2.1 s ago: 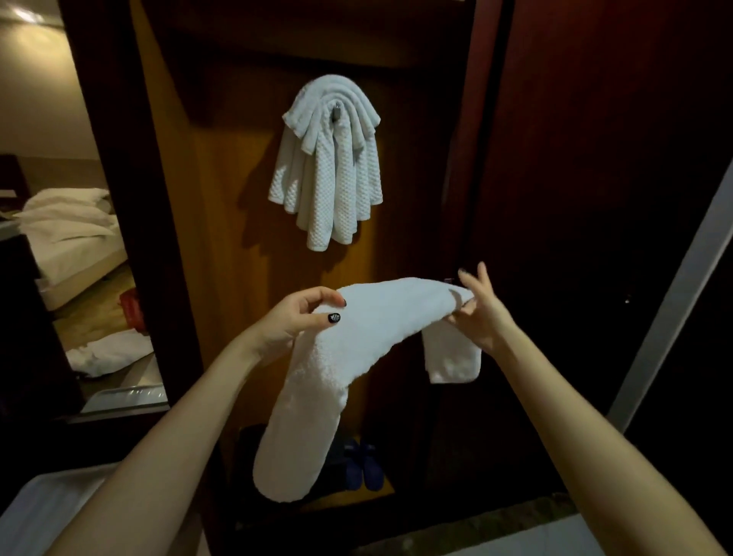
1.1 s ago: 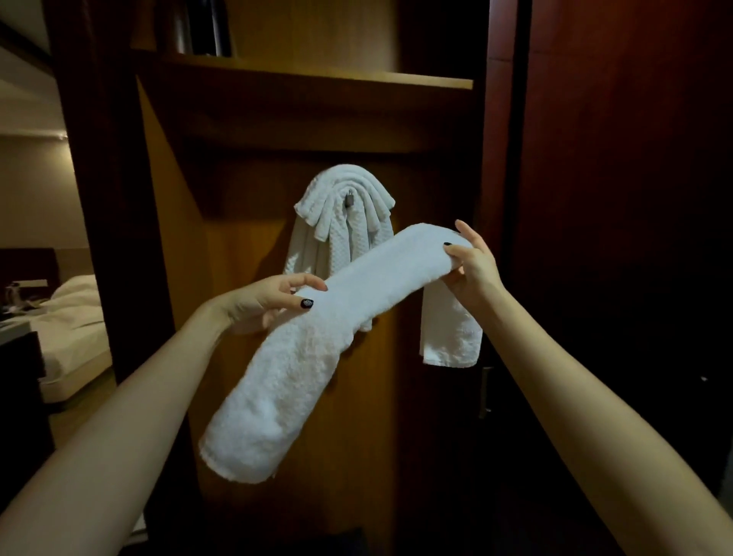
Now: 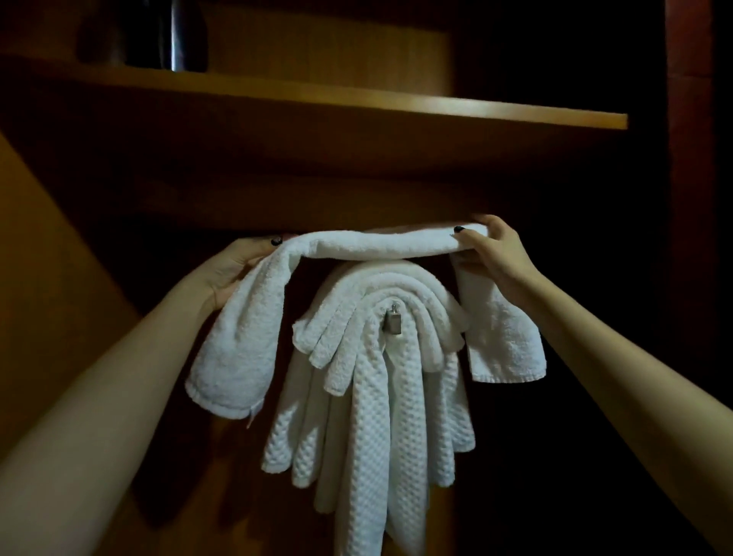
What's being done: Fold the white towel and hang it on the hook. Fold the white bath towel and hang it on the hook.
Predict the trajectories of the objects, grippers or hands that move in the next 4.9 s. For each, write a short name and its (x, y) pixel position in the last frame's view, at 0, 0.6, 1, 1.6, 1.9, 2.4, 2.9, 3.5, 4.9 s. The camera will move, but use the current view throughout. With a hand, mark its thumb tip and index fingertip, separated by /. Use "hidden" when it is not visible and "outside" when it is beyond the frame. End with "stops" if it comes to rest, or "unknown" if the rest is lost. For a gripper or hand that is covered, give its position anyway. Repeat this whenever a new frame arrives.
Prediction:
plain white towel: (376, 243) (402, 283) (433, 307) hidden (726, 445) (708, 416) hidden hidden hidden
right hand: (456, 230)/(466, 217) (453, 280)/(443, 273) (481, 334)/(489, 294) (473, 396)/(476, 397) (466, 413)/(469, 408) (475, 450)/(467, 421) outside/(435, 544) unknown

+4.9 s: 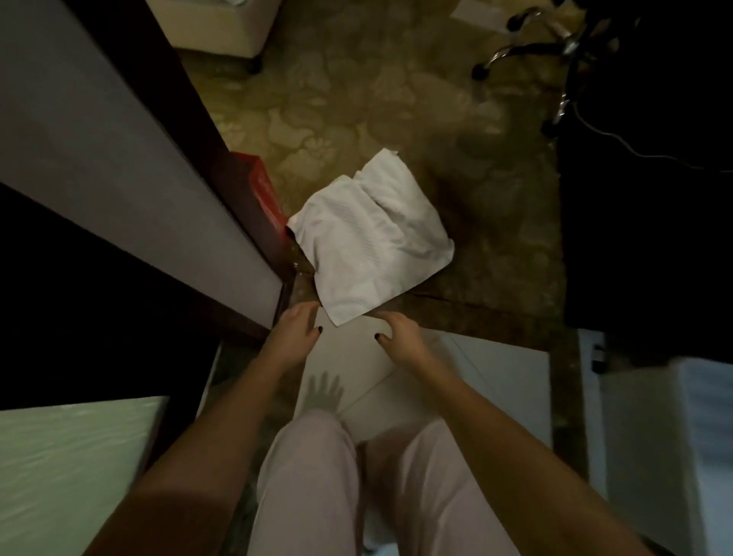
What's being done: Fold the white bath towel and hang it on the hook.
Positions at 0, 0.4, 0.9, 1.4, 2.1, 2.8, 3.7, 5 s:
white waffle-textured bath towel: (369, 238) (369, 238) (371, 237) (384, 210) (570, 470) hidden hidden hidden
left hand: (316, 327)/(316, 304) (316, 309)/(319, 297) (331, 309)/(334, 293) (369, 252)/(376, 247) unknown
right hand: (376, 335)/(375, 314) (340, 318)/(343, 307) (350, 303)/(348, 302) (410, 245)/(411, 249) unknown

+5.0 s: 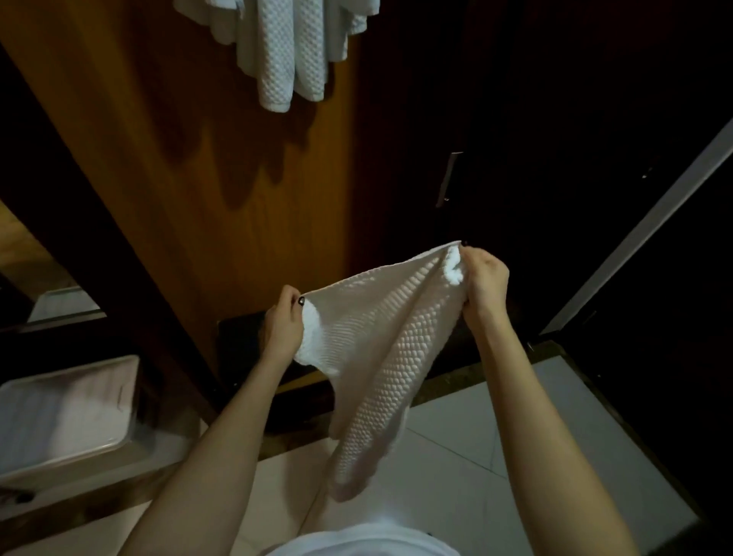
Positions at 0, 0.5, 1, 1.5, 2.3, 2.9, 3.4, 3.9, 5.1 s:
white waffle-textured bath towel: (384, 355) (383, 370) (337, 365) (340, 363) (337, 334) (322, 339) (299, 307) (313, 292) (358, 300)
left hand: (298, 300)/(301, 305) (371, 292)/(376, 289) (343, 278)/(352, 279) (308, 295)/(307, 273) (318, 232)/(336, 232) (293, 227)/(291, 222) (233, 158)/(229, 150) (213, 144)/(216, 141) (343, 155)/(345, 144)
right hand: (460, 249)/(452, 259) (407, 308)/(406, 283) (358, 305)/(350, 300) (338, 284)/(342, 290) (339, 240)/(338, 249) (336, 240)/(345, 259) (372, 235)/(384, 243) (381, 163)/(404, 178) (366, 169)/(375, 181)

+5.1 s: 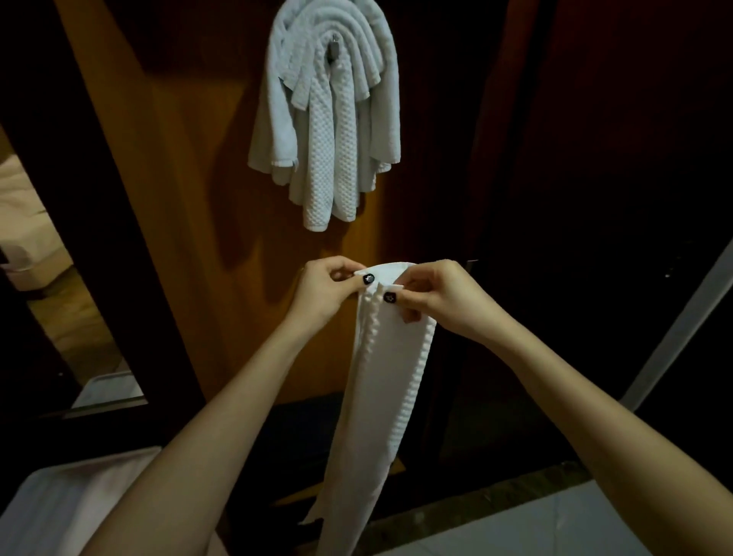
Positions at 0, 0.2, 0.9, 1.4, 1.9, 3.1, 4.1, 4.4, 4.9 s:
white waffle-textured bath towel: (378, 407) (369, 406) (340, 430) (324, 424) (347, 403) (390, 345) (359, 365) (365, 372) (370, 366)
left hand: (368, 277)/(369, 270) (366, 271)/(368, 264) (324, 275)/(323, 249) (285, 266)/(294, 263) (329, 249)/(319, 221) (362, 218)/(351, 221) (349, 280)/(339, 265) (342, 287)/(347, 278) (353, 279)/(359, 298)
right hand: (385, 293)/(393, 302) (373, 284)/(383, 284) (373, 281)/(386, 282) (348, 285)/(363, 276) (376, 223)/(381, 204) (404, 251)/(412, 213) (397, 273)/(420, 222) (395, 280)/(408, 231) (414, 250)/(420, 231)

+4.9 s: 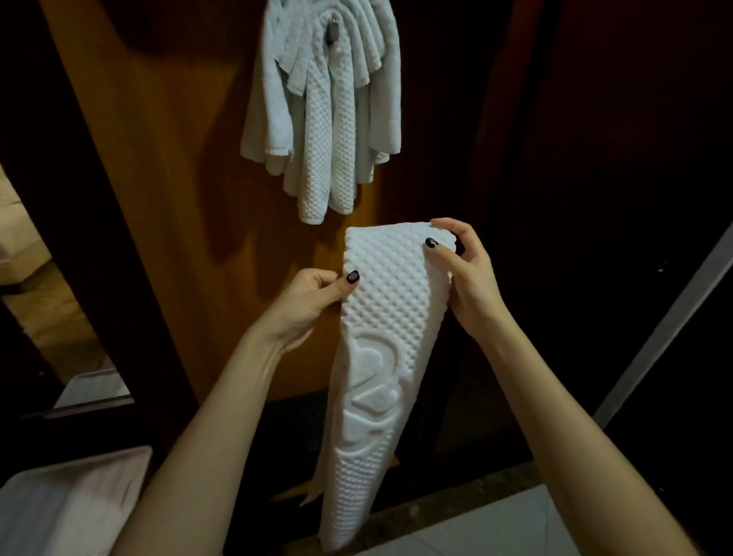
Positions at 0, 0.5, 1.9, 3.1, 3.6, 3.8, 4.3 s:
white waffle-textured bath towel: (378, 367) (385, 358) (407, 335) (388, 313) (386, 270) (385, 261) (383, 263)
left hand: (360, 275)/(365, 295) (375, 272)/(376, 256) (391, 306)/(378, 303) (361, 322)/(344, 280) (348, 271)/(354, 262) (346, 275)/(340, 274) (349, 291)/(359, 297)
right hand: (423, 244)/(429, 224) (437, 224)/(443, 188) (428, 262)/(448, 220) (420, 242)/(435, 204) (419, 179)/(424, 144) (419, 169)/(424, 135) (416, 170)/(417, 134)

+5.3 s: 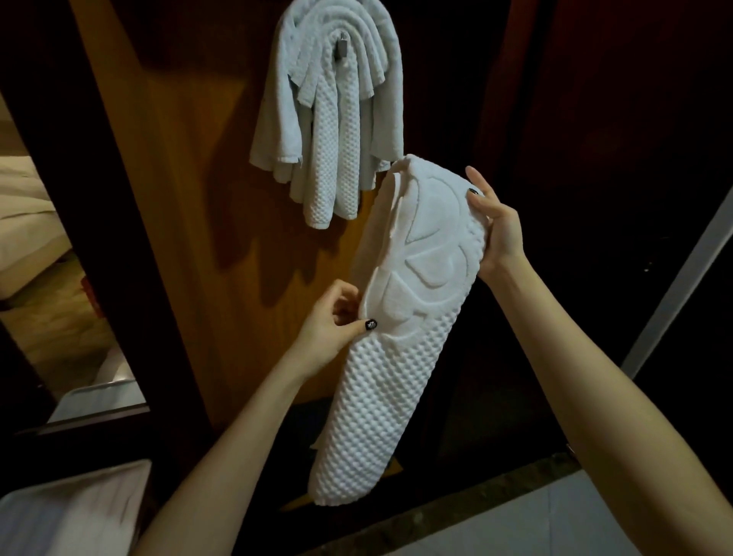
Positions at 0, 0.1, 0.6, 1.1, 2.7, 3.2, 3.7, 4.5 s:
white waffle-textured bath towel: (424, 281) (422, 281) (419, 288) (404, 287) hidden outside outside outside
left hand: (374, 323)/(367, 306) (376, 320)/(367, 290) (383, 360)/(359, 313) (351, 401)/(351, 389) unknown
right hand: (462, 197)/(464, 172) (462, 196)/(466, 173) (454, 197)/(459, 174) (448, 209)/(455, 189) unknown

